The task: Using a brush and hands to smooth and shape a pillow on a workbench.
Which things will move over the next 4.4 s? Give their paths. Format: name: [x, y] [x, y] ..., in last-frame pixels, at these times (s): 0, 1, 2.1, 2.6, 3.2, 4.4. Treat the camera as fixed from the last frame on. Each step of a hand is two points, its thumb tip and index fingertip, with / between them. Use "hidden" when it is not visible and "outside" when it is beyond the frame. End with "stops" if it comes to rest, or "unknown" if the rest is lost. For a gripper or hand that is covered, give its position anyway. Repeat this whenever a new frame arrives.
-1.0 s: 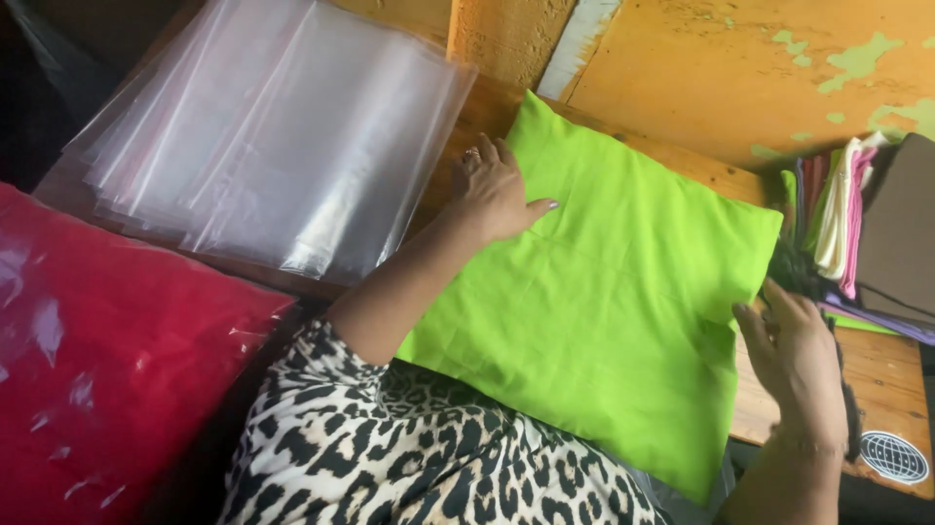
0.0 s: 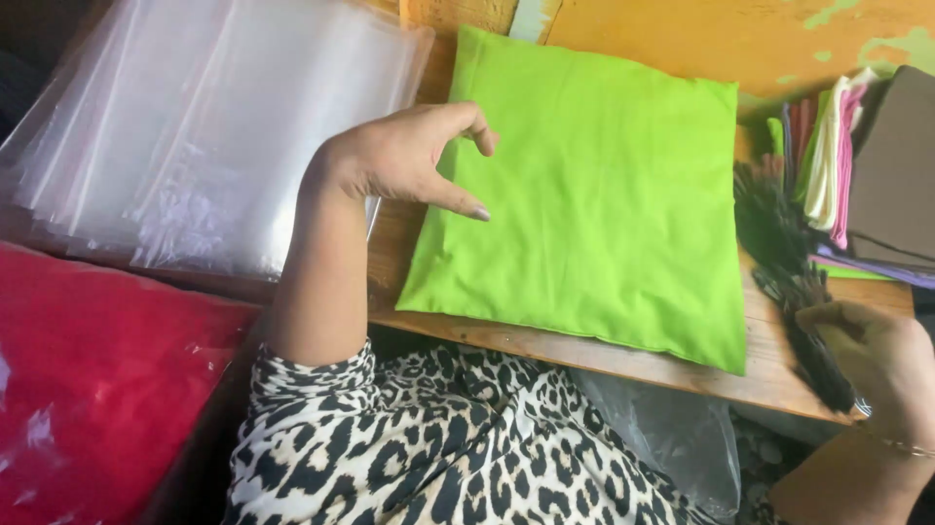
lime green pillow: [587, 201] [585, 196] [582, 190] [590, 199] [586, 196] [592, 227]
dark feather brush: [789, 277] [679, 122] [601, 197] [584, 226] [640, 177] [777, 224]
left hand: [484, 215]/[487, 155] [578, 316]/[597, 254] [582, 293]/[582, 251] [592, 190]/[555, 126] [583, 203]/[557, 146] [565, 196]/[549, 138]
right hand: [819, 325]/[817, 318] [734, 179]/[730, 166] [668, 274]/[683, 287] [647, 317]/[659, 326] [678, 277]/[686, 278] [645, 312]/[687, 259]

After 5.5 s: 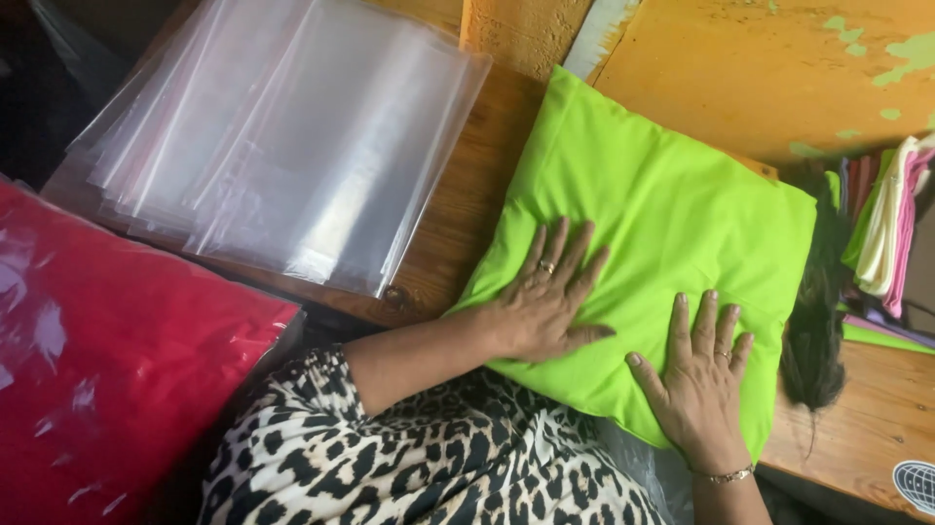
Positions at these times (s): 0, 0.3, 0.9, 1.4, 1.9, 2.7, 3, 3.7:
lime green pillow: [646, 270] [641, 272] [642, 289] [635, 281] [633, 283] [643, 278] [649, 260] [617, 245]
left hand: [612, 327]/[611, 244] [608, 304]/[591, 226] [694, 238]/[680, 178] [669, 226]/[670, 186] [672, 203]/[660, 167] [660, 203]/[653, 158] [629, 204]/[624, 160] [294, 160]/[276, 138]
right hand: [633, 358]/[684, 298] [631, 357]/[682, 297] [717, 328]/[719, 260] [682, 228]/[717, 197] [688, 228]/[720, 200] [670, 205]/[697, 169] [666, 197]/[692, 158] [660, 211]/[689, 162]

